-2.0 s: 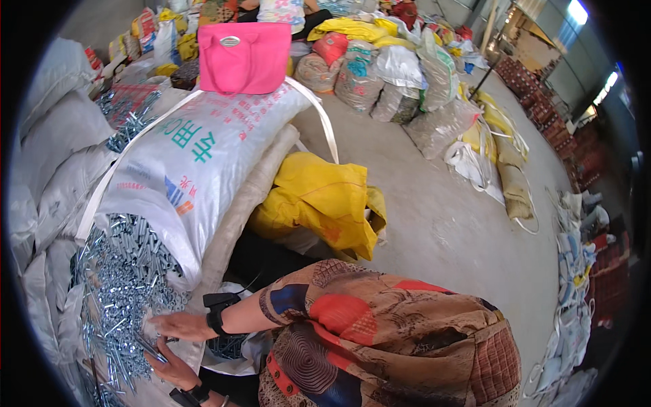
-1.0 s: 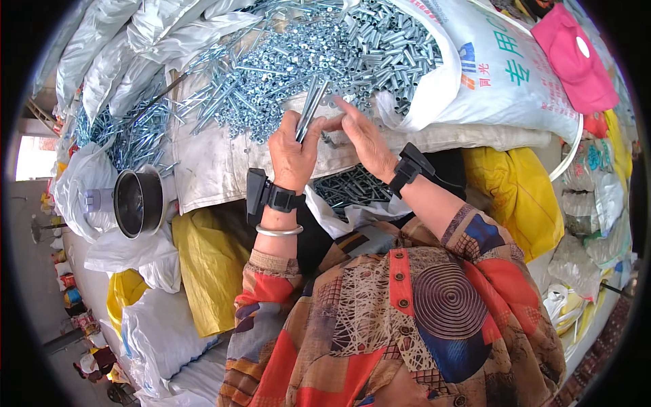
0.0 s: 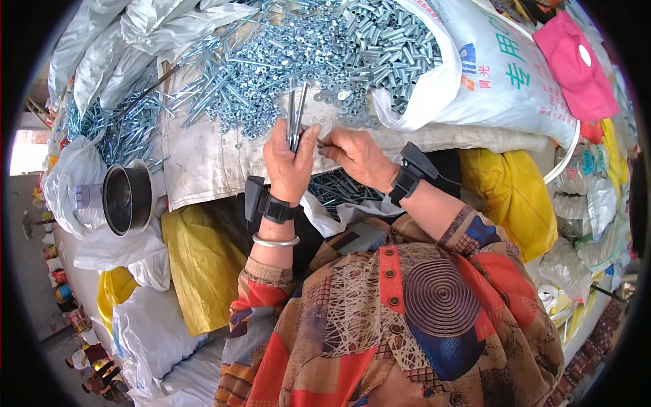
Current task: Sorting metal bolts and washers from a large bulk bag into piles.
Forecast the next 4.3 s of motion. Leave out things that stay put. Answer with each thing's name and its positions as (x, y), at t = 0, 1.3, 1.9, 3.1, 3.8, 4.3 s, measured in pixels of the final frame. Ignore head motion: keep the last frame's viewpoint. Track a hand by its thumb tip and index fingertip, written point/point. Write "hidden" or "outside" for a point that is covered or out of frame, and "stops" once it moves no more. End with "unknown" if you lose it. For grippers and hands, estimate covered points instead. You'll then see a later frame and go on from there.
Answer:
bunch of long steel bolts: (296, 116) (320, 195) (326, 196) (272, 193) (244, 194) (251, 188)
long steel bolt: hidden (344, 186) (354, 184) (314, 190) (269, 194) (281, 190)
short metal sleeve: hidden hidden (391, 134) (307, 213) (271, 205) (281, 200)
left hand: (318, 127)/(300, 135) (334, 205)/(338, 213) (344, 203)/(345, 215) (290, 199)/(296, 209) (261, 202)/(264, 200) (271, 198)/(273, 195)
right hand: (324, 152)/(330, 149) (398, 95)/(397, 96) (395, 124)/(382, 127) (322, 155)/(314, 137) (303, 145)/(294, 127) (324, 93)/(321, 95)

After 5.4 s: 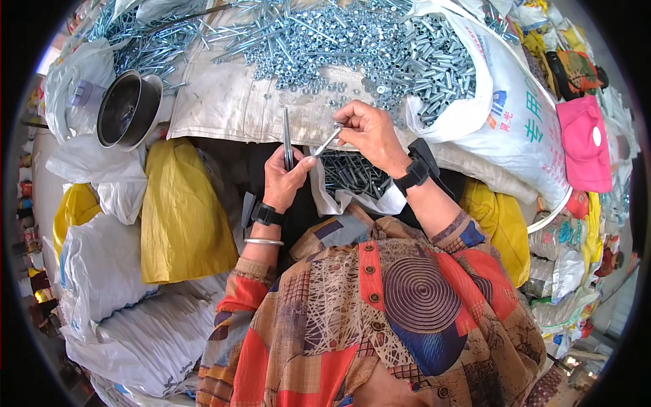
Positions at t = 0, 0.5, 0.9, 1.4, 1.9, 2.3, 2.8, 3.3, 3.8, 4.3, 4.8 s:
bunch of long steel bolts: (287, 139) (286, 142) (284, 139) (280, 139) (297, 133) (307, 99) (355, 82) (365, 90) (346, 86) (348, 93) (350, 97)
long steel bolt: (327, 142) (324, 142) (322, 140) (320, 135) (334, 136) (348, 124) (347, 120) (347, 115) (346, 110) hidden hidden
short metal sleeve: (318, 152) (317, 150) (315, 148) (314, 144) (328, 145) (335, 135) hidden hidden hidden hidden hidden
left hand: (313, 158)/(302, 162) (311, 156)/(300, 163) (306, 151)/(298, 162) (307, 151)/(297, 160) (310, 143)/(310, 149) (313, 118)/(310, 125) (351, 107)/(346, 102) (358, 113)/(341, 108) (339, 99)/(324, 100) (341, 103)/(324, 103) (343, 107)/(324, 108)
right hand: (339, 133)/(336, 122) (343, 133)/(337, 124) (340, 105)/(333, 97) (337, 109)/(334, 102) (334, 135)/(333, 132) (343, 126)/(337, 128) (352, 113)/(348, 107) (349, 113)/(348, 103) (359, 101)/(355, 84) (365, 95)/(346, 87) (365, 93)/(353, 82)

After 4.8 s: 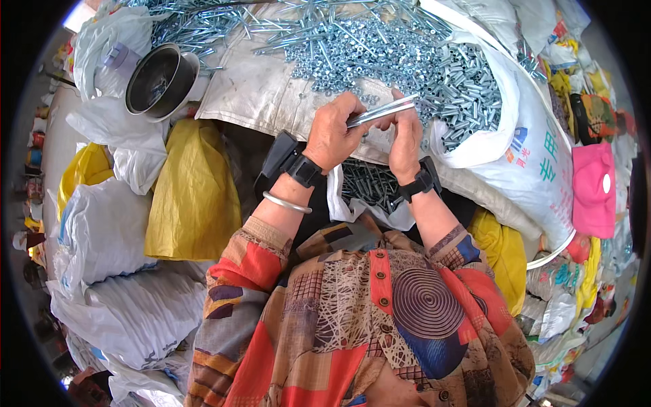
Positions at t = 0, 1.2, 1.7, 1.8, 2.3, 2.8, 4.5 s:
bunch of long steel bolts: (382, 111) (374, 133) (369, 152) (368, 153) (358, 151) (301, 124) (318, 131)
long steel bolt: hidden (388, 137) (394, 158) (394, 158) (383, 158) (328, 129) (351, 134)
short metal sleeve: hidden hidden (422, 136) (420, 140) (371, 171) (316, 145) (336, 145)
left hand: (374, 119)/(357, 116) (370, 149)/(356, 160) (373, 170)/(357, 178) (374, 170)/(357, 180) (364, 164)/(360, 178) (308, 137)/(301, 152) (334, 149)/(315, 153)
right hand: (397, 109)/(386, 96) (450, 140)/(447, 139) (429, 135)/(428, 123) (428, 140)/(429, 126) (377, 174)/(382, 152) (403, 146)/(402, 136) (367, 127)/(368, 117)

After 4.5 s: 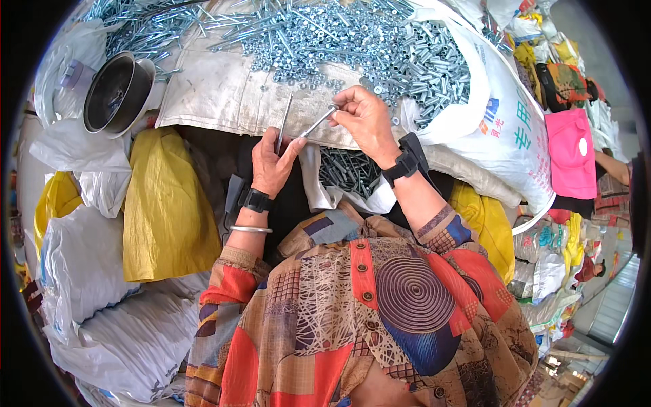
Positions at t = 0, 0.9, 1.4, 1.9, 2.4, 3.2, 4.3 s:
bunch of long steel bolts: (284, 123) (275, 120) (274, 122) (281, 119) (289, 93) (323, 91) (329, 91)
long steel bolt: (318, 122) (312, 116) (313, 118) (317, 131) hidden hidden (337, 111)
left hand: (303, 139)/(283, 146) (300, 134)/(282, 144) (300, 135)/(282, 144) (292, 133)/(286, 143) (300, 98)/(301, 109) (335, 102)/(319, 105) (334, 100)/(321, 98)
right hand: (334, 113)/(334, 102) (352, 71)/(349, 63) (332, 100)/(328, 91) (327, 120)/(323, 122) (337, 110)/(338, 106) (318, 110)/(336, 104) (351, 101)/(351, 81)

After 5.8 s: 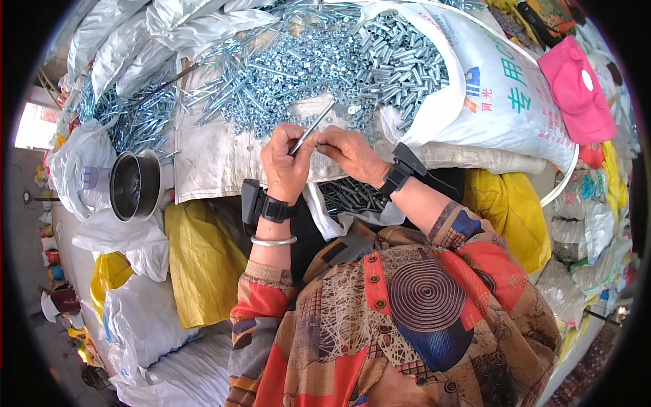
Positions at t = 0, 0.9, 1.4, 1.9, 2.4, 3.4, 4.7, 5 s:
bunch of long steel bolts: (311, 127) (326, 144) (342, 163) (357, 166) (346, 179) (288, 170) (307, 166) (317, 169)
short metal sleeve: hidden hidden (395, 114) (371, 151) (342, 184) (285, 182) (301, 176) (312, 180)
left hand: (316, 134)/(301, 137) (323, 164)/(324, 171) (334, 181)/(342, 185) (344, 186)/(347, 189) (334, 183)/(336, 184) (274, 179)/(288, 179) (300, 183)/(300, 183) (311, 187)/(312, 190)
right hand: (319, 150)/(319, 143) (394, 129)/(393, 128) (402, 105)/(398, 111) (375, 141)/(368, 149) (345, 169)/(339, 140) (361, 141)/(360, 139) (337, 124)/(337, 117) (340, 127)/(341, 119)

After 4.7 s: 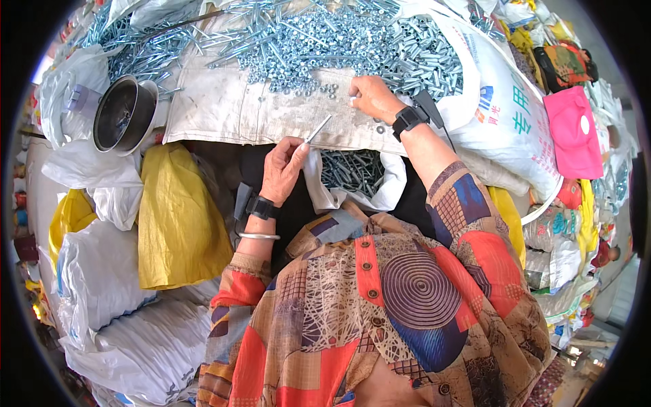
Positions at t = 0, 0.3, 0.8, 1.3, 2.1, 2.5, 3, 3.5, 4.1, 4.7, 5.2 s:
bunch of long steel bolts: (316, 131) (327, 137) (329, 138) (344, 138) (338, 134) (318, 125) (322, 126) (331, 128) (330, 143) (322, 143) (334, 106)
short metal sleeve: (308, 140) (319, 147) (321, 148) (334, 149) (329, 149) (312, 137) (312, 139) (321, 141) (319, 157) hidden hidden
left hand: (306, 146)/(304, 148) (318, 153)/(315, 156) (321, 154)/(317, 160) (334, 155)/(329, 159) (321, 142)/(327, 151) (318, 144)/(318, 130) (315, 143)/(315, 137) (323, 144)/(322, 139) (330, 160)/(314, 136) (337, 156)/(321, 122) (334, 103)/(333, 87)
right hand: (351, 102)/(353, 96) (353, 106)/(355, 98) (360, 108)/(365, 104) (359, 128)/(353, 114) (365, 119)/(363, 106) (344, 79)/(341, 76) (326, 76)/(321, 68) (350, 115)/(346, 101) (353, 128)/(348, 116) (329, 146)/(327, 144) (334, 116)/(337, 108)

